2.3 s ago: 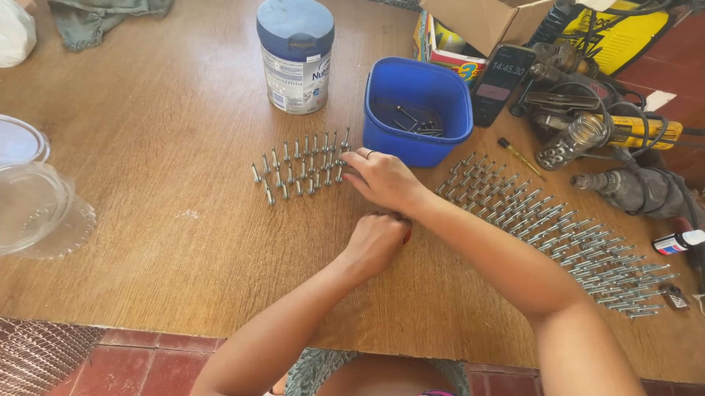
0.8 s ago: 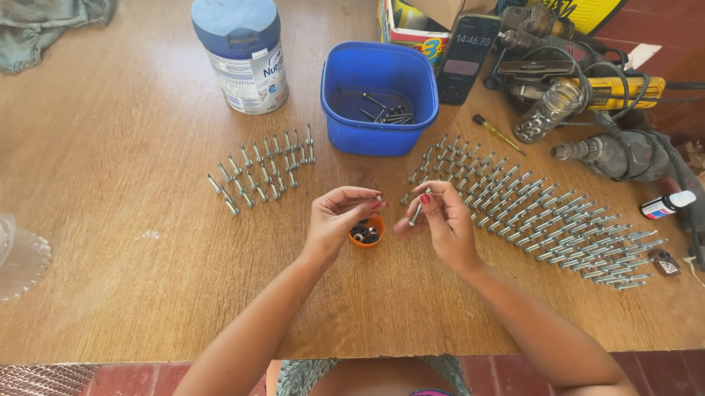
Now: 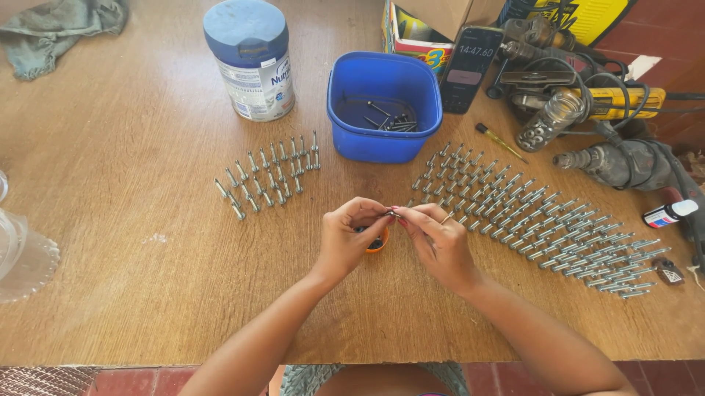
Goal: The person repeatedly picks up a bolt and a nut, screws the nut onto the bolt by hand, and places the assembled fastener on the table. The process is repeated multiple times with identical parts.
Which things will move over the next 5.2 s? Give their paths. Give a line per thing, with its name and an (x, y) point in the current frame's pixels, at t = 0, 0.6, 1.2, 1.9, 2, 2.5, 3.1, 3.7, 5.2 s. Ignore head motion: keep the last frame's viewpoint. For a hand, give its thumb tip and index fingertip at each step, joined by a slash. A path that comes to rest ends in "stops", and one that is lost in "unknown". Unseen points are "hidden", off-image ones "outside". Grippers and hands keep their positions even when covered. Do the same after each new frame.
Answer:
right hand: (402, 220)/(392, 211) (404, 219)/(401, 212) (408, 215)/(404, 213) (411, 219)/(412, 199) (415, 217)/(414, 194) (420, 207)/(421, 195) (423, 202)/(416, 200) (417, 207)/(412, 204) (414, 209)/(413, 196)

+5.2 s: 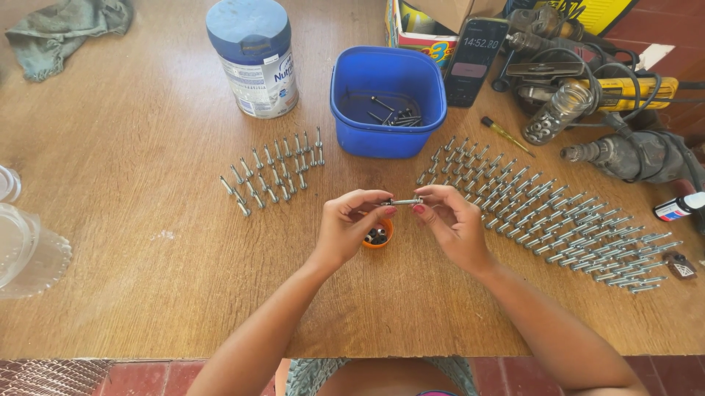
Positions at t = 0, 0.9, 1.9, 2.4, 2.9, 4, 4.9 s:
right hand: (417, 204)/(417, 191) (426, 202)/(417, 219) (423, 202)/(415, 218) (417, 208)/(419, 196) (423, 203)/(416, 216) (424, 203)/(418, 219) (417, 209)/(414, 211)

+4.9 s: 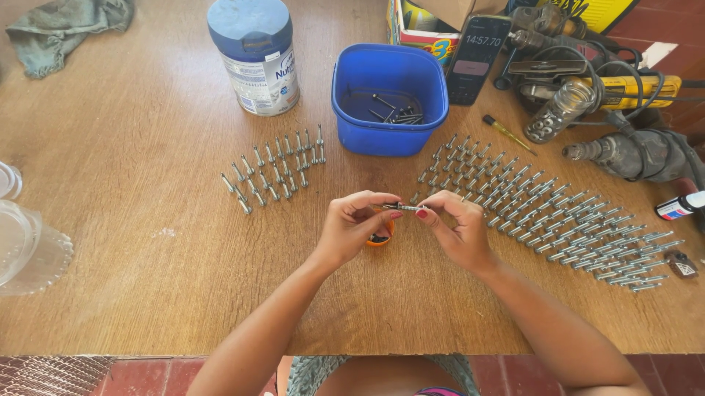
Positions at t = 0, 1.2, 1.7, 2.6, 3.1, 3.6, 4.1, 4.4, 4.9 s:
right hand: (419, 208)/(416, 211) (424, 205)/(420, 205) (432, 203)/(428, 235) (420, 209)/(418, 222) (414, 214)/(418, 198) (415, 211)/(415, 202) (422, 206)/(421, 235) (421, 209)/(417, 195) (418, 211)/(416, 201)

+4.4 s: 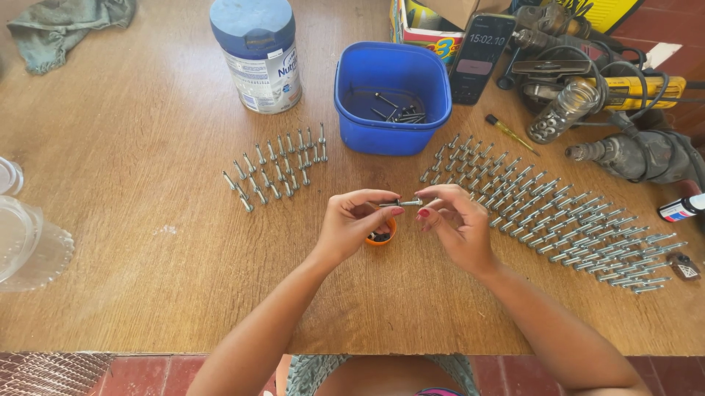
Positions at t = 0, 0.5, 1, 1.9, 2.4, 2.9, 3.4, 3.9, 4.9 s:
left hand: (399, 212)/(396, 198) (400, 213)/(397, 199) (408, 224)/(405, 207) (402, 216)/(400, 200) (407, 222)/(405, 205) (402, 215)/(400, 199) (406, 222)/(404, 206) (403, 216)/(402, 200) (403, 216)/(402, 201)
right hand: (423, 209)/(420, 195) (420, 211)/(418, 201) (423, 205)/(423, 235) (421, 211)/(418, 204) (426, 206)/(419, 228) (417, 213)/(418, 203) (421, 207)/(419, 224) (415, 215)/(418, 200) (414, 218)/(414, 205)

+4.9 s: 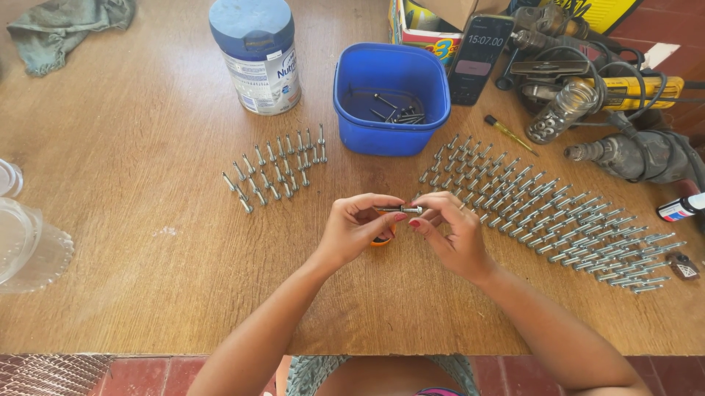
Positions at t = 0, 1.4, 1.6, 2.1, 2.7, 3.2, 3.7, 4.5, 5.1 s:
right hand: (413, 218)/(413, 206) (411, 216)/(413, 206) (411, 217)/(413, 207) (417, 213)/(416, 214) (411, 217)/(412, 204) (415, 215)/(415, 212) (418, 210)/(414, 225) (418, 211)/(416, 238) (416, 214)/(412, 224)

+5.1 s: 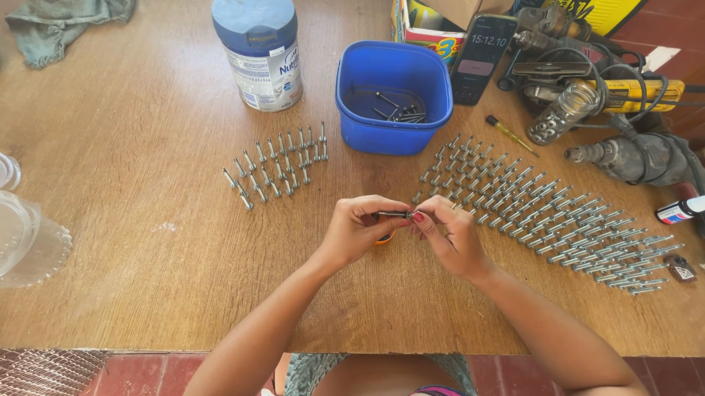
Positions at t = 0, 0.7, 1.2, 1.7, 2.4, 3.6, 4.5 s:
left hand: (410, 224)/(410, 209) (408, 221)/(406, 200) (411, 219)/(410, 189) stops
right hand: (418, 212)/(413, 221) (427, 205)/(417, 223) (410, 227)/(398, 222) (400, 234)/(407, 228) (409, 227)/(395, 220) (407, 232)/(398, 226) (408, 229)/(397, 219)

